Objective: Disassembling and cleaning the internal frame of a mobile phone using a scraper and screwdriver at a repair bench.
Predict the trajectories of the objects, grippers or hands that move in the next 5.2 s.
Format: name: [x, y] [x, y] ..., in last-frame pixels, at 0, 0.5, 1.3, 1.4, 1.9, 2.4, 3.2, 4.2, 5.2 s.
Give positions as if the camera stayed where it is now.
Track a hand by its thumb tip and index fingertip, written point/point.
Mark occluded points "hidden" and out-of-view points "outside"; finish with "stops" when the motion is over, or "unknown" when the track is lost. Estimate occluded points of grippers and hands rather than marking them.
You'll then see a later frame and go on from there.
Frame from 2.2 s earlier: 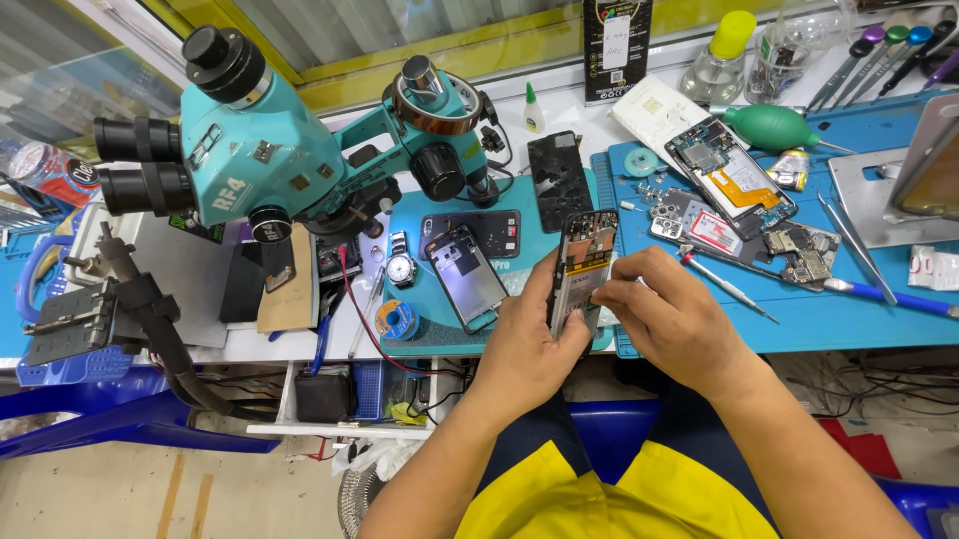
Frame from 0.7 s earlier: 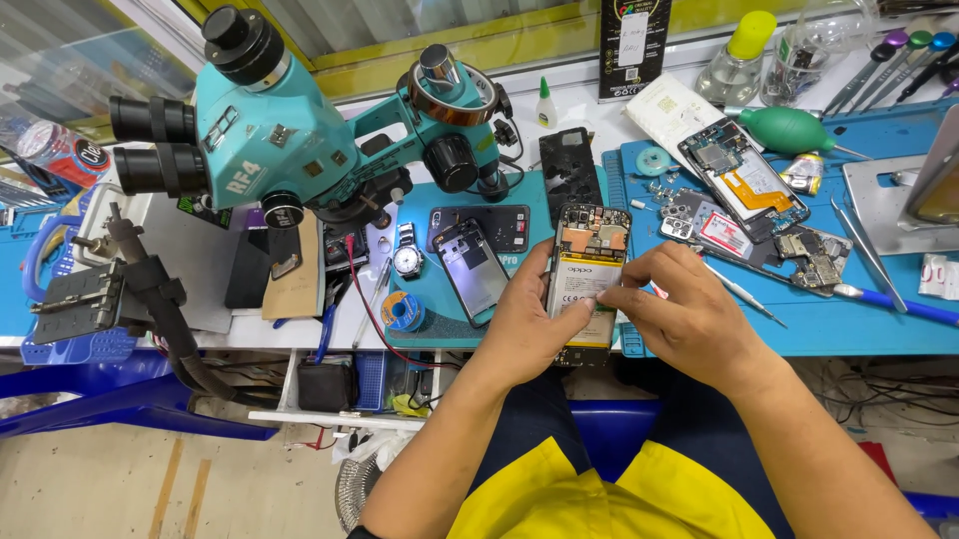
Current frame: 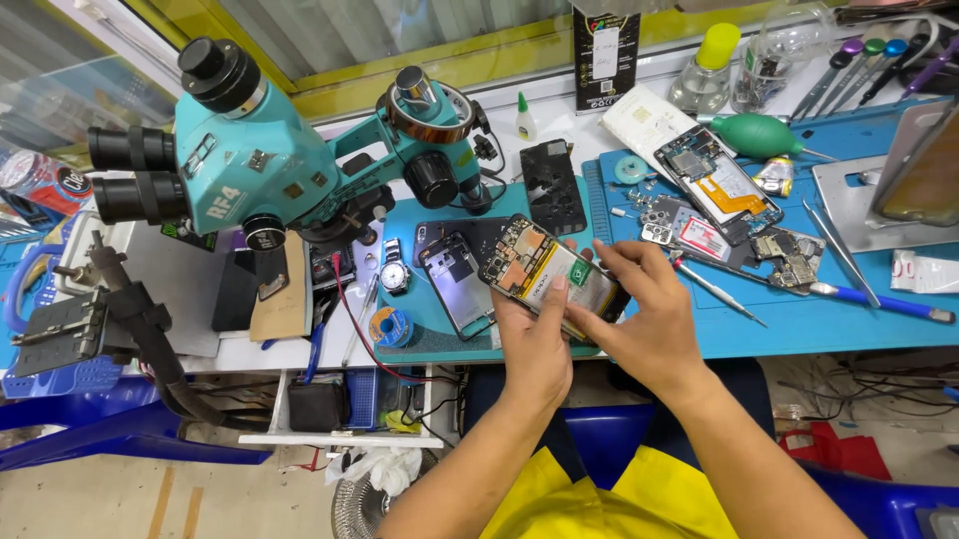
opened phone frame: [551, 275] [548, 281] [542, 280] [550, 278] [551, 281] [588, 305] [608, 339] [617, 333] [609, 297]
phone battery with yellow edges: [569, 284] [565, 296] [564, 295] [570, 291] [568, 294] [605, 311] [613, 336] [623, 334] [596, 311]
left hand: [559, 278]/[519, 249] [570, 288]/[537, 261] [566, 278]/[541, 256] [567, 277]/[541, 254] [566, 274]/[544, 250] [503, 289]/[554, 266] [578, 312]/[577, 310] [595, 311]/[595, 311] [572, 281]/[567, 280]
right hand: [566, 300]/[599, 244] [593, 272]/[587, 269] [597, 265]/[598, 272] [606, 259]/[611, 270] [581, 283]/[590, 259] [623, 271]/[628, 273] [626, 290]/[621, 291] [628, 311]/[622, 286] [636, 313]/[631, 298]

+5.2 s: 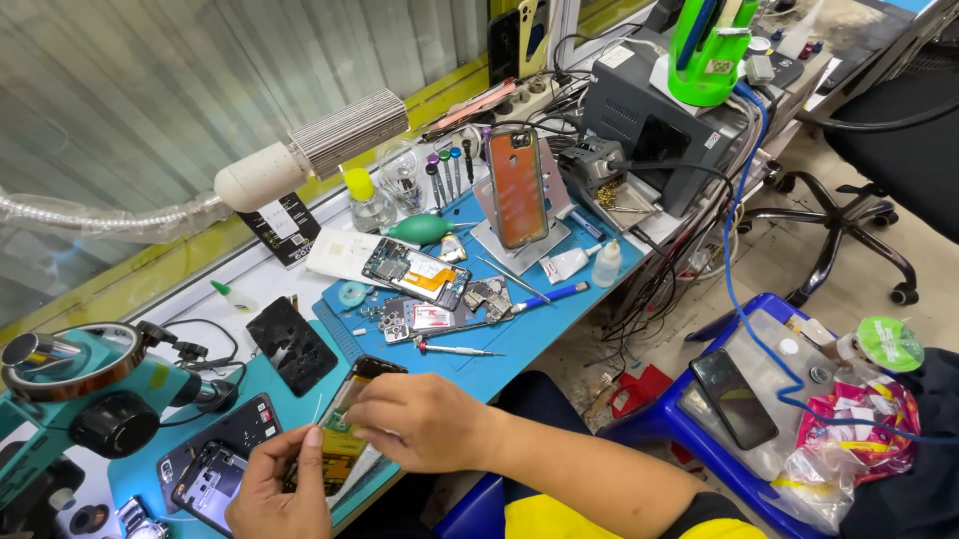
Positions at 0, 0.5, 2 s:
opened phone frame: [345, 427] [366, 398] [351, 435]
left hand: [313, 430]/[312, 431] [349, 421]/[346, 418] [322, 470]/[323, 415]
right hand: [358, 433]/[351, 421] [346, 406]/[353, 435] [362, 469]/[380, 468]

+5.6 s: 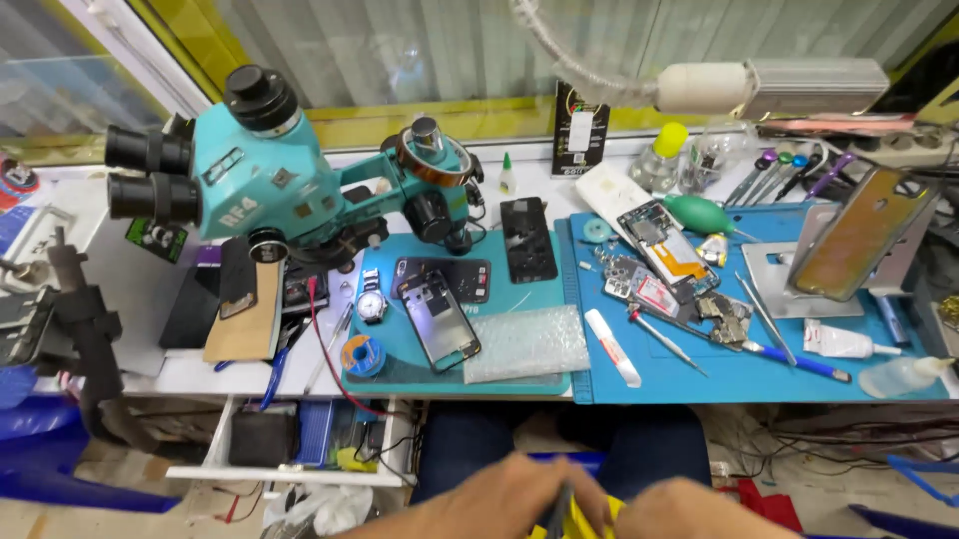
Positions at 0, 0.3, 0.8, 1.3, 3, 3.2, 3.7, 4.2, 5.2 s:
opened phone frame: [560, 512] [562, 367] [567, 331] [575, 335] [572, 294] [592, 328] stops
phone battery with yellow edges: hidden [595, 338] [602, 312] [627, 325] [721, 521] [716, 424] [588, 275] [603, 290] [574, 272]
flat metal scraper with red marking: [611, 347] [611, 347] [611, 347] [611, 347] [611, 347] [611, 347] [611, 347] [611, 347] [721, 290]
left hand: outside/[597, 511] [574, 314]/[579, 274] [580, 300]/[566, 303] [588, 303]/[573, 294] [573, 323]/[543, 261] [563, 287]/[591, 292] [578, 275]/[570, 276] [595, 289]/[587, 285] [557, 259]/[556, 255]
right hand: outside [602, 346]/[595, 323] [599, 320]/[606, 304] [608, 317]/[616, 300] outside [736, 469]/[723, 409] [667, 285]/[642, 263] [620, 282]/[613, 283] [729, 300]/[728, 298]

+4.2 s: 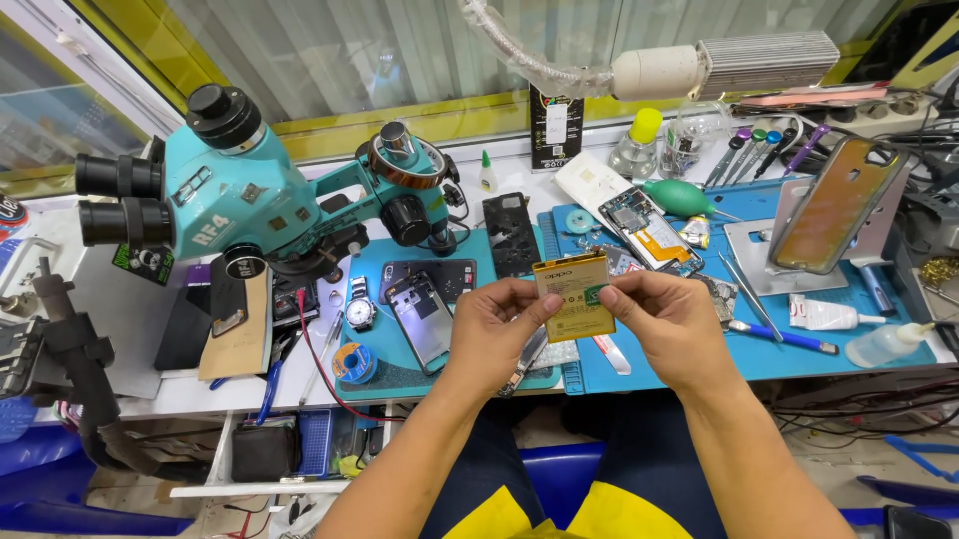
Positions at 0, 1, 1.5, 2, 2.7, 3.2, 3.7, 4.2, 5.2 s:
phone battery with yellow edges: [574, 298] [544, 284] [613, 319] [617, 342] [616, 356] [622, 345] [609, 346] stops
blue solder wire spool: [355, 364] [355, 364] [355, 364] [355, 364] [355, 364] [355, 364] [355, 364] [351, 366] [646, 370]
flat metal scraper with red marking: [611, 353] [703, 288] [762, 294] stops
left hand: [569, 297]/[562, 294] [535, 270]/[535, 266] [620, 310]/[599, 273] [611, 300]/[605, 311] [632, 316]/[628, 308] [617, 372]/[624, 311] [560, 375]/[552, 326] [354, 378]/[323, 352] [617, 404]/[599, 362]
right hand: [594, 288]/[589, 290] [710, 298]/[709, 296] [666, 295]/[658, 284] [650, 317]/[646, 322] [675, 337]/[671, 327] [662, 359]/[651, 352] [638, 352]/[628, 341] [601, 354]/[607, 351] [645, 386]/[646, 357]

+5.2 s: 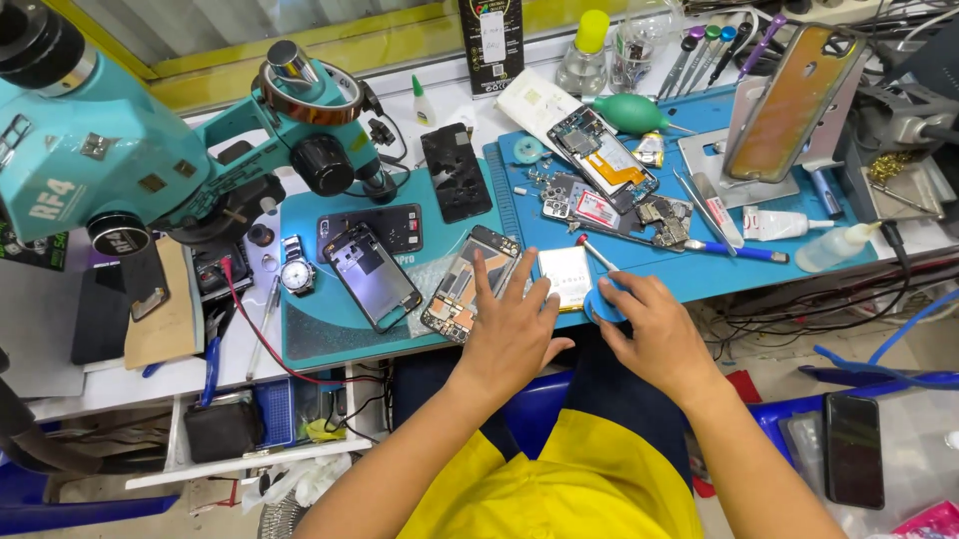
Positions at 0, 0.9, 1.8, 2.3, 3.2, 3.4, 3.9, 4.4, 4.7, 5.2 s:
blue solder wire spool: [604, 301] [598, 290] [593, 257] [601, 319] [589, 278] [608, 261] [651, 258] [599, 300] [588, 263] [584, 262]
left hand: [572, 341]/[551, 301] [580, 359]/[548, 303] [587, 270]/[570, 227] [590, 327]/[589, 282] [610, 310]/[620, 264] [618, 282]/[620, 266] [573, 319]/[555, 300] [576, 342]/[554, 306] [581, 344]/[551, 308] [547, 317]/[550, 309]
right hand: [601, 319]/[600, 289] [591, 305]/[587, 281] [599, 286]/[615, 229] [617, 283]/[609, 286] [631, 272]/[607, 263] [638, 259]/[623, 228] [663, 267]/[655, 246] [599, 319]/[598, 297] [586, 280]/[587, 261] [583, 274]/[584, 254]

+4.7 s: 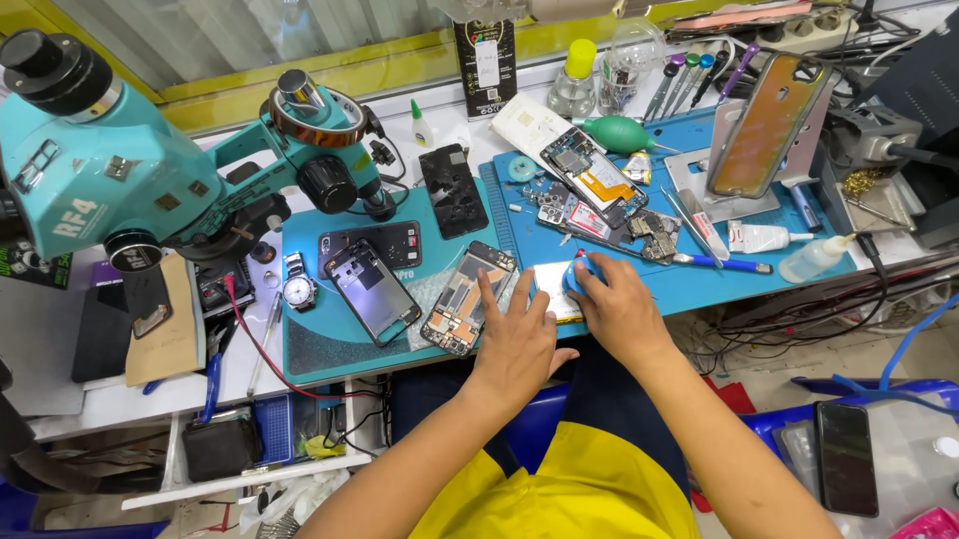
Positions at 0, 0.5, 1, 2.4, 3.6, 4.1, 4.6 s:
phone battery with yellow edges: [556, 290] [556, 290] [570, 298] [596, 293] [571, 288] [571, 288] [582, 292]
blue solder wire spool: [580, 277] [577, 276] [640, 304] hidden [600, 300] [604, 315] [657, 286]
silver screwdriver with red cap: [604, 267] [604, 267] [604, 267] [684, 220] [692, 232] stops
left hand: [575, 353]/[546, 320] [541, 328]/[544, 320] [545, 303]/[558, 258] [566, 278]/[580, 261] [578, 356]/[551, 318] [554, 326]/[548, 315] [576, 317]/[566, 247]
right hand: [578, 292]/[579, 274] [575, 286]/[576, 267] [634, 313]/[641, 291] [694, 242]/[707, 235] [597, 307]/[599, 301] [607, 328]/[605, 320] [633, 303]/[653, 280]

